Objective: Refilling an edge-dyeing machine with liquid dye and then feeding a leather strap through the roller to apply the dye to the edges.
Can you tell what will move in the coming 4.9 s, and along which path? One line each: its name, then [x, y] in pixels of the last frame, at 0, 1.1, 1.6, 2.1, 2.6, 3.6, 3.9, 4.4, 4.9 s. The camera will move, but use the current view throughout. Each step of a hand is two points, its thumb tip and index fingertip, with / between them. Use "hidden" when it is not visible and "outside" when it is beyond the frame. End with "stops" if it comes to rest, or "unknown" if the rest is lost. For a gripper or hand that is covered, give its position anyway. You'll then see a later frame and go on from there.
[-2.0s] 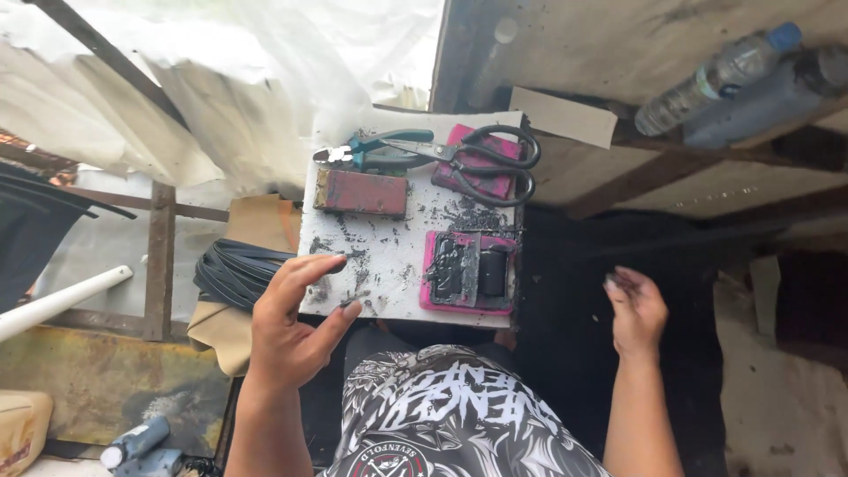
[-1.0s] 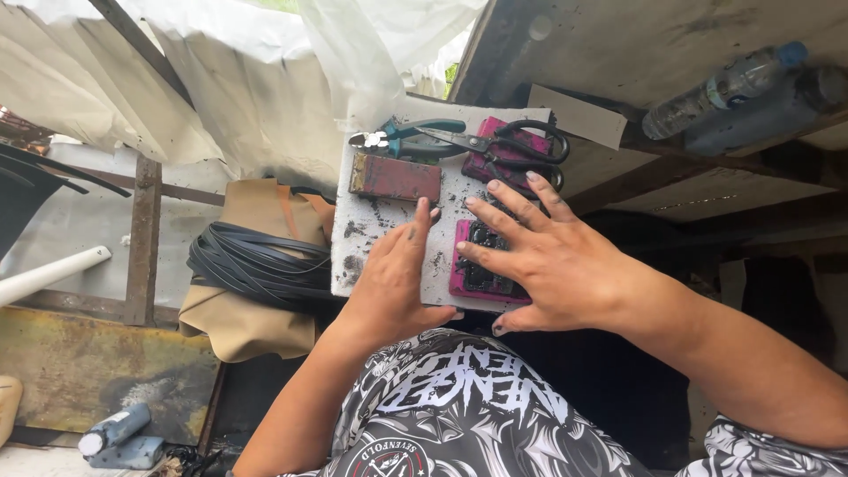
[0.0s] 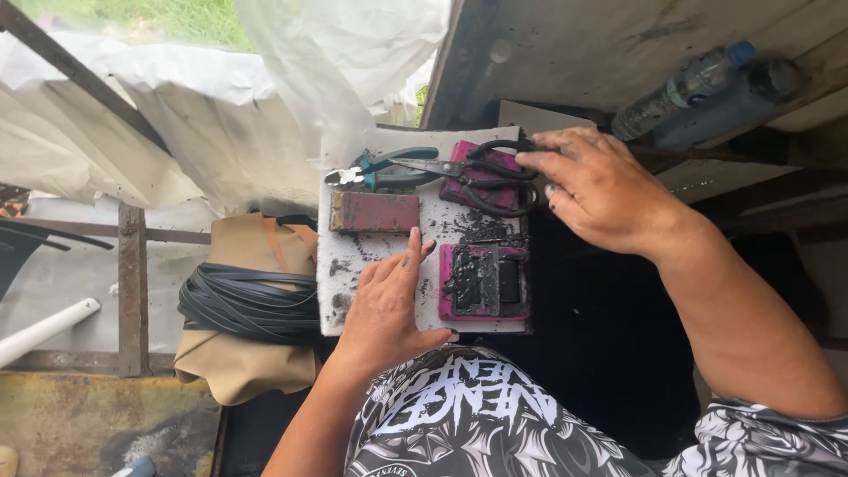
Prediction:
left hand: [445, 335]/[413, 229] [451, 337]/[421, 233] [452, 338]/[420, 226] [453, 330]/[421, 212] [450, 321]/[421, 211] [451, 327]/[430, 210] stops
right hand: [554, 187]/[528, 163] [534, 234]/[525, 226] [495, 343]/[454, 264] [475, 320]/[450, 276] [473, 319]/[457, 292] [509, 346]/[532, 288] [470, 349]/[469, 284] [461, 341]/[464, 281] [474, 367]/[466, 329]

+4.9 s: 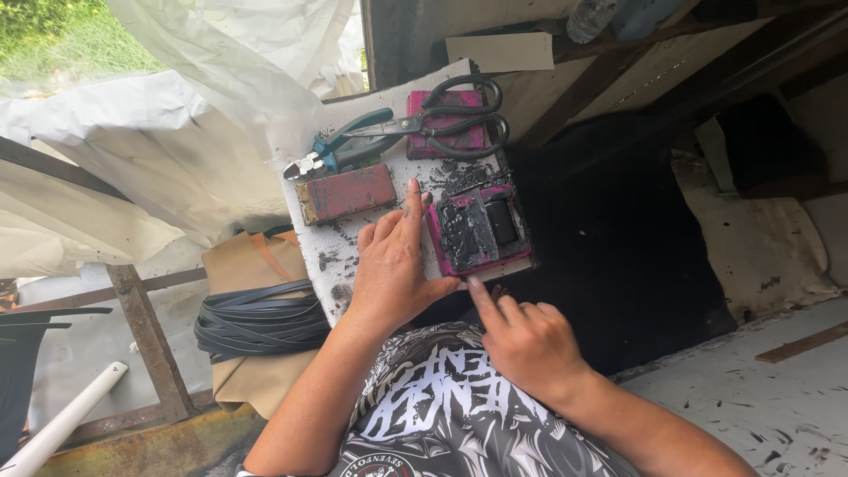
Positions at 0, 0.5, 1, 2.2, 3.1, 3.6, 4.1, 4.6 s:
hinged lid of pink dyeing machine: [480, 228] [480, 228] [476, 224] [465, 236] stops
left hand: [461, 289]/[410, 182] [504, 243]/[439, 156] [495, 226]/[430, 143] [450, 241]/[392, 164] [344, 337]/[259, 295] [367, 316]/[345, 313] [371, 321]/[350, 317] [318, 396]/[284, 342]
right hand: [496, 319]/[478, 285] [510, 277]/[559, 187] [517, 266]/[528, 160] [518, 265]/[528, 155] [509, 298]/[536, 195] [503, 285]/[507, 219] [504, 286]/[513, 226] [508, 283]/[517, 233]

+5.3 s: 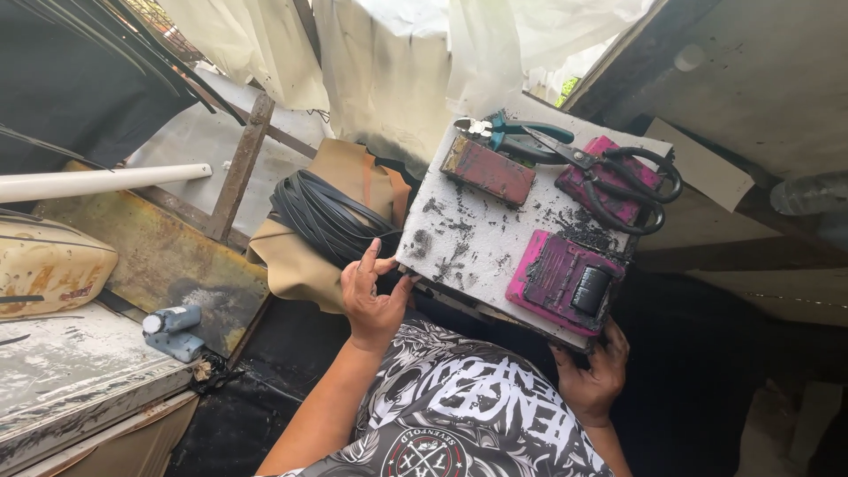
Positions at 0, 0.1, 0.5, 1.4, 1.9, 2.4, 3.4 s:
left hand: [413, 275]/[375, 246] [402, 272]/[368, 247] [410, 285]/[368, 211] [395, 248]/[407, 240] [405, 227]/[416, 202] [310, 215]/[315, 221] [323, 237]/[312, 236]
right hand: [554, 344]/[577, 324] [559, 349]/[583, 335] [546, 358]/[581, 327] [566, 355]/[582, 335] [589, 371]/[622, 339] [574, 407]/[592, 400] [521, 447]/[534, 435]

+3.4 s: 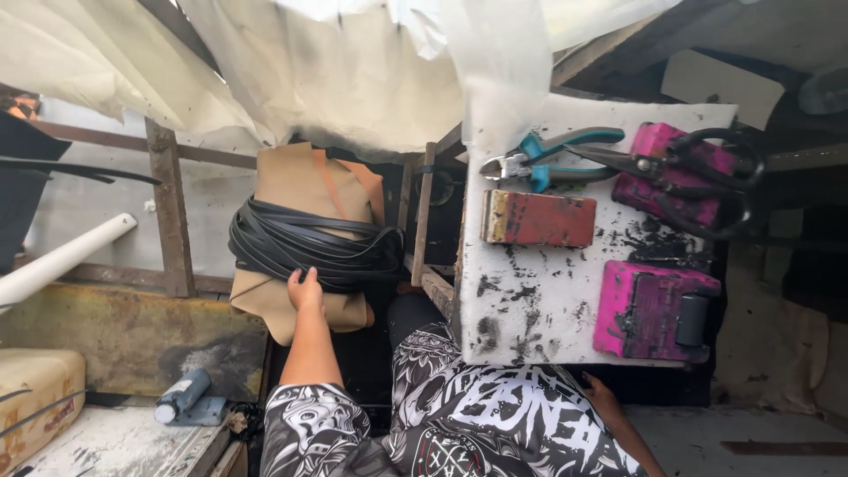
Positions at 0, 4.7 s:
left hand: [311, 268]/[298, 269] [425, 308]/[427, 311]
right hand: [575, 388]/[581, 370] [553, 323]/[554, 312]

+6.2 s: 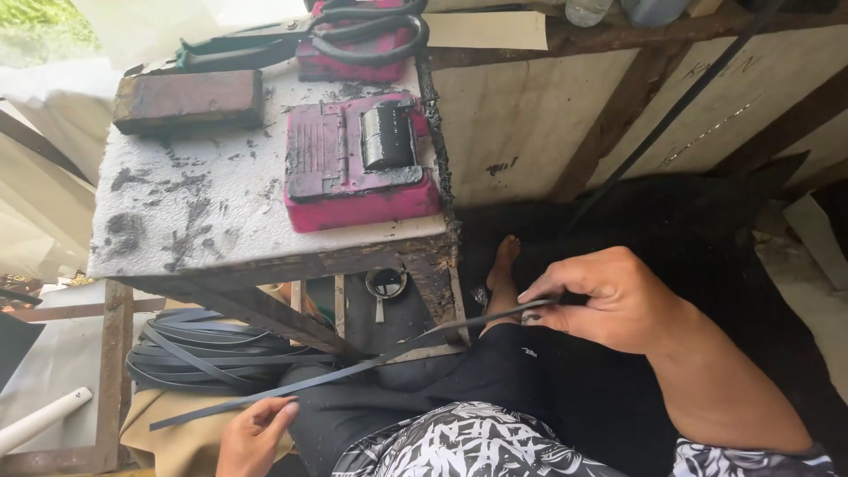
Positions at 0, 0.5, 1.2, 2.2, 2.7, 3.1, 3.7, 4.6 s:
black leather strap: [384, 359] [450, 343] [457, 313] [113, 180] [22, 79] [35, 99] [33, 112] [107, 134]
left hand: [294, 409]/[295, 411] [480, 354]/[467, 302] [415, 358]/[425, 328] [34, 224]/[20, 187] outside outside outside [27, 170]/[39, 136]
right hand: [533, 319]/[526, 301] [506, 312]/[498, 299] [563, 273]/[561, 245] [461, 148]/[449, 135] [389, 130]/[378, 99] [392, 148]/[389, 122] [405, 148]/[400, 127] [386, 156]/[365, 150]

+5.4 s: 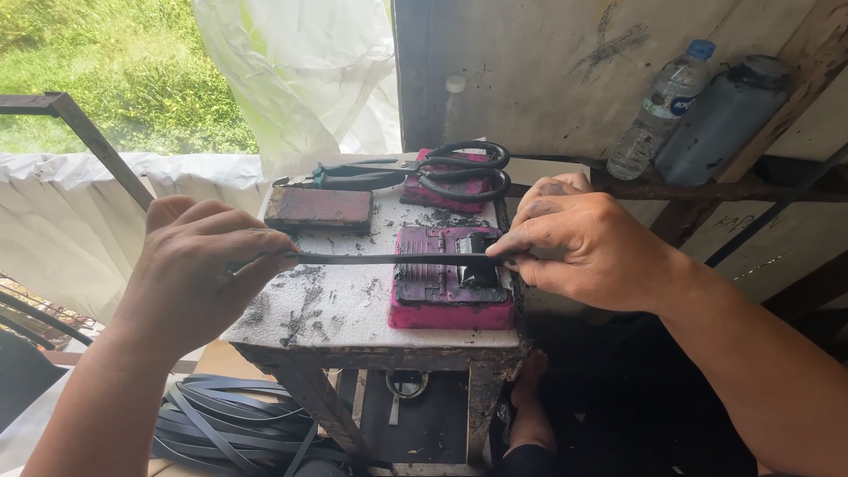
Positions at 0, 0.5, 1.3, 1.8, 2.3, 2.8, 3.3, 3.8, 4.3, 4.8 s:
black leather strap: [331, 260] [391, 259] [484, 259] [511, 253] [504, 248] [373, 248] [406, 253] [493, 253] [531, 257] [541, 266]
left hand: [295, 259]/[292, 257] [357, 256]/[349, 258] [452, 260]/[441, 264] [486, 250]/[478, 247] [481, 254]/[477, 242] [284, 254]/[289, 245] [331, 253]/[327, 258] [421, 251]/[415, 262] [481, 252]/[474, 248] [516, 251]/[514, 240]
right hand: [510, 266]/[493, 256] [575, 259]/[560, 257] [662, 263]/[651, 249] [689, 257]/[662, 239] [542, 254]/[515, 244] [513, 246]/[482, 244] [549, 251]/[514, 250] [638, 256]/[610, 250] [679, 272]/[642, 256] [620, 260]/[582, 266]

